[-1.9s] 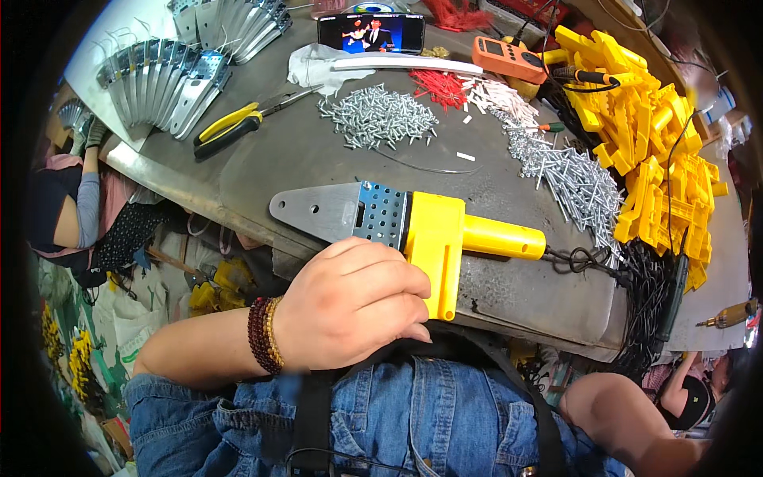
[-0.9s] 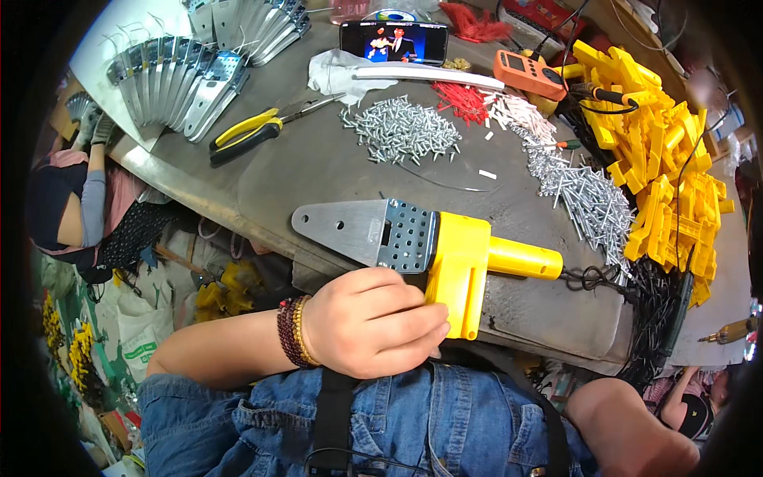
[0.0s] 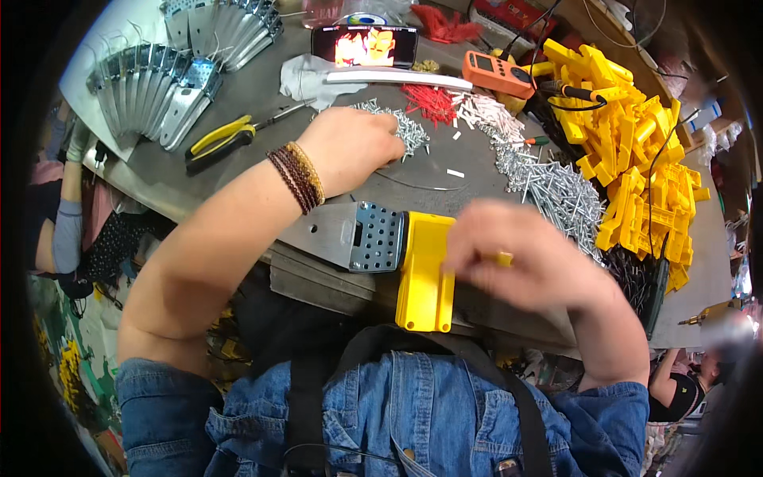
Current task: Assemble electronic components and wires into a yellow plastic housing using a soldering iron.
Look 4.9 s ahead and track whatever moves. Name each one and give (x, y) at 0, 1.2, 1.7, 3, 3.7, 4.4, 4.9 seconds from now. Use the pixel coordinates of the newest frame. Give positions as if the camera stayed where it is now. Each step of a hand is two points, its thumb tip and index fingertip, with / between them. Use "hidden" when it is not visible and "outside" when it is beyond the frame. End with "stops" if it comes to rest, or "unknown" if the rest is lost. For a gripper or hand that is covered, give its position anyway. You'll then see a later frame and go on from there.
yellow pipe welder with metal heating plate: (427, 242) (424, 248) (418, 242) (453, 259) (411, 305) (412, 315) (415, 320)
dark green electric screwdriver: (655, 298) (655, 298) (655, 298) (694, 256) (650, 258) (633, 246) (667, 263)
left hand: (379, 160)/(380, 162) (432, 213)/(420, 208) (398, 143)/(388, 136) (483, 281)/(501, 248) (492, 277)/(496, 244) (485, 278)/(480, 252) (482, 281)/(482, 253)
right hand: (471, 273)/(459, 268) (511, 211)/(508, 201) (503, 271)/(513, 263) (699, 241)/(694, 237) (672, 282)/(652, 213) (653, 310)/(609, 230) (686, 304)/(661, 280)

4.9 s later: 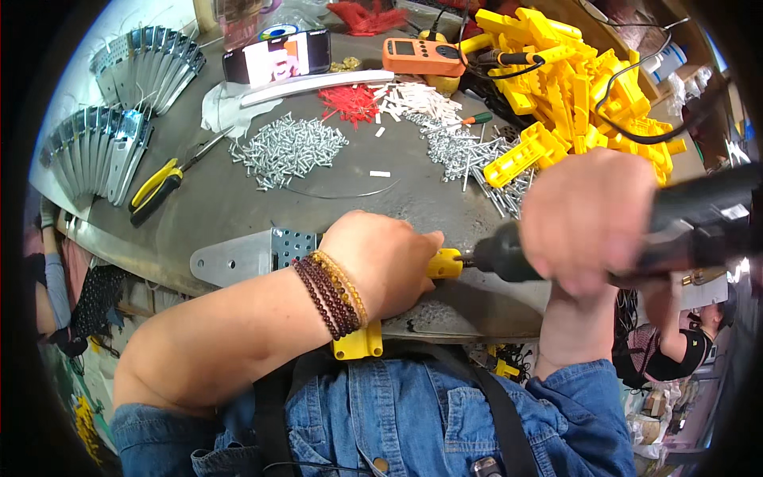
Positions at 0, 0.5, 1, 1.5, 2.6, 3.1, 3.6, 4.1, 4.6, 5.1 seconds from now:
yellow pipe welder with metal heating plate: (361, 334) (358, 333) (376, 278) (383, 275) (350, 204) (361, 275) (377, 266) stops
dark green electric screwdriver: (638, 233) (567, 180) (478, 294) (492, 317) (403, 414) (559, 303) (552, 269) (560, 264) (603, 202) (600, 226)
left hand: (423, 283)/(421, 252) (419, 284)/(420, 248) (417, 227)/(410, 201) (411, 223)/(406, 222) (443, 231)/(434, 230) (324, 311)/(344, 239) (343, 297)/(351, 242) (346, 301)/(358, 238) (457, 175)/(438, 163) (419, 215)/(441, 185)
right hand: (662, 301)/(621, 273) (608, 227)/(523, 169) (537, 317)/(467, 272) (558, 426)/(447, 293) (534, 455)/(406, 409) (605, 332)/(589, 273) (605, 278)/(599, 241) (623, 273)/(605, 241) (576, 209)/(596, 195) (549, 226)/(555, 230)

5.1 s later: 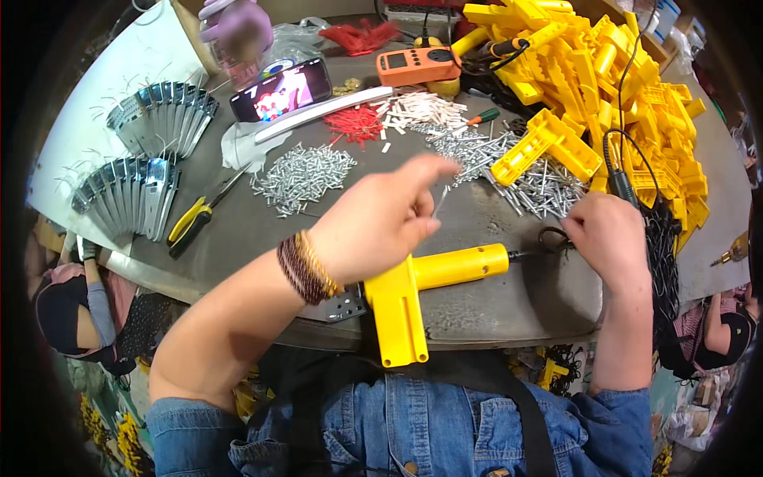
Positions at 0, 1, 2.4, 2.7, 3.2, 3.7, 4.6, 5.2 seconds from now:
yellow pipe welder with metal heating plate: (391, 281) (397, 299) (373, 264) (381, 266) (368, 269) (368, 269) (381, 282) (382, 278)
dark green electric screwdriver: (622, 191) (622, 191) (622, 191) (628, 220) (630, 244) (634, 234) (557, 269) (543, 277)
long silver screw: (441, 200) hidden hidden hidden (409, 256) stops
left hand: (428, 225)/(448, 192) (433, 249)/(424, 238) (342, 293)/(357, 227) (339, 309)/(355, 232) (417, 150)/(415, 148) (427, 148)/(422, 149) (328, 264)/(330, 258) (327, 282)/(326, 276)
right hand: (573, 220)/(581, 224) (493, 317)/(492, 305) (409, 300)/(390, 281) (628, 236)/(648, 210) (679, 219)/(691, 197) (631, 264)/(654, 234) (620, 268)/(597, 225) (605, 287)/(590, 246)

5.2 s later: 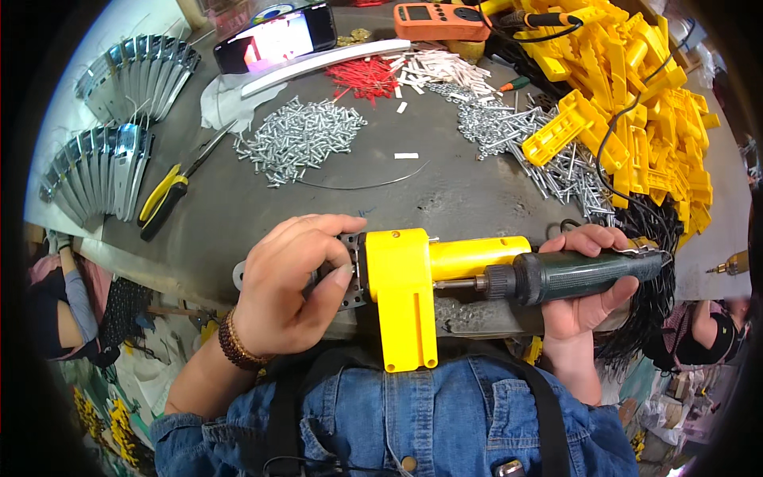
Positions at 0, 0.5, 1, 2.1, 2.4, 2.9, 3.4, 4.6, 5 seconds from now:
left hand: (338, 271)/(337, 265) (333, 230)/(336, 213) (351, 302)/(378, 231) (339, 215)/(342, 204) (350, 280)/(349, 273) (351, 298)/(344, 290) (358, 312)/(345, 301) (350, 308)/(348, 294) (352, 309)/(349, 294)
right hand: (636, 292)/(623, 246) (634, 294)/(623, 231) (629, 291)/(615, 251) (625, 306)/(620, 241) (625, 306)/(619, 239) (627, 303)/(621, 243) (624, 308)/(622, 253) (623, 306)/(620, 248) (622, 306)/(619, 245)

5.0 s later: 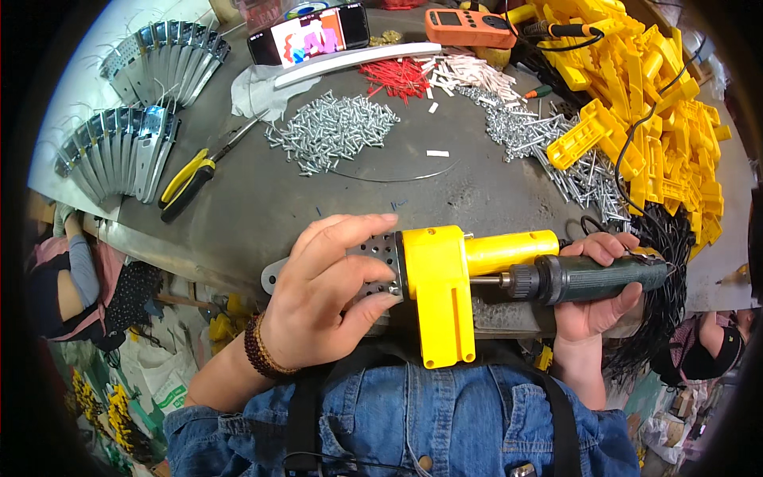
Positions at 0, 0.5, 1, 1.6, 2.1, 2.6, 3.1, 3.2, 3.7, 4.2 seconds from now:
dark green electric screwdriver: (590, 277) (590, 278) (590, 278) (591, 278) (590, 277) (590, 278) (602, 295) (613, 310) (609, 254) (599, 235)
left hand: (379, 298)/(379, 281) (377, 297)/(382, 282) (376, 299)/(379, 282) (377, 301)/(380, 283) (384, 299)/(379, 283) (392, 303)/(378, 288) (391, 305)/(380, 292) (394, 310)/(386, 292) (397, 311)/(387, 241) (396, 308)/(379, 206)
right hand: (638, 304)/(636, 247) (639, 303)/(637, 247) (638, 303)/(637, 249) (637, 304)/(638, 245) (637, 305)/(636, 255) (635, 302)/(634, 257) (638, 355)/(663, 283) (654, 364)/(678, 299) (669, 273)/(655, 224) (660, 250)/(640, 216)

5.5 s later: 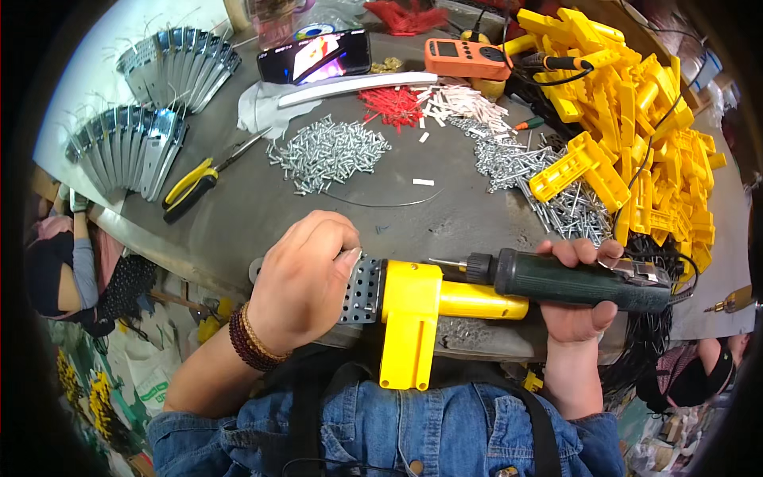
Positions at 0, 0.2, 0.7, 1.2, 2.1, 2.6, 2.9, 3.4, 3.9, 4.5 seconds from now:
dark green electric screwdriver: (572, 280) (580, 280) (578, 285) (574, 278) (576, 274) (579, 275) (619, 235) (531, 205) (471, 131) (715, 236)
left hand: (348, 256)/(351, 249) (351, 267)/(352, 260) (359, 275)/(356, 267) (360, 275)/(357, 264) (361, 275)/(363, 264) (361, 276)/(361, 268) (416, 311)/(402, 260) (434, 312)/(408, 278) (432, 306)/(405, 276) (344, 341)/(356, 258)
right hand: (612, 327)/(616, 242) (632, 308)/(627, 245) (630, 308)/(629, 256) (625, 297)/(620, 254) (624, 289)/(618, 248) (633, 298)/(627, 258) (610, 334)/(632, 185) (453, 415)/(402, 197) (485, 336)/(372, 118) (708, 224)/(715, 220)

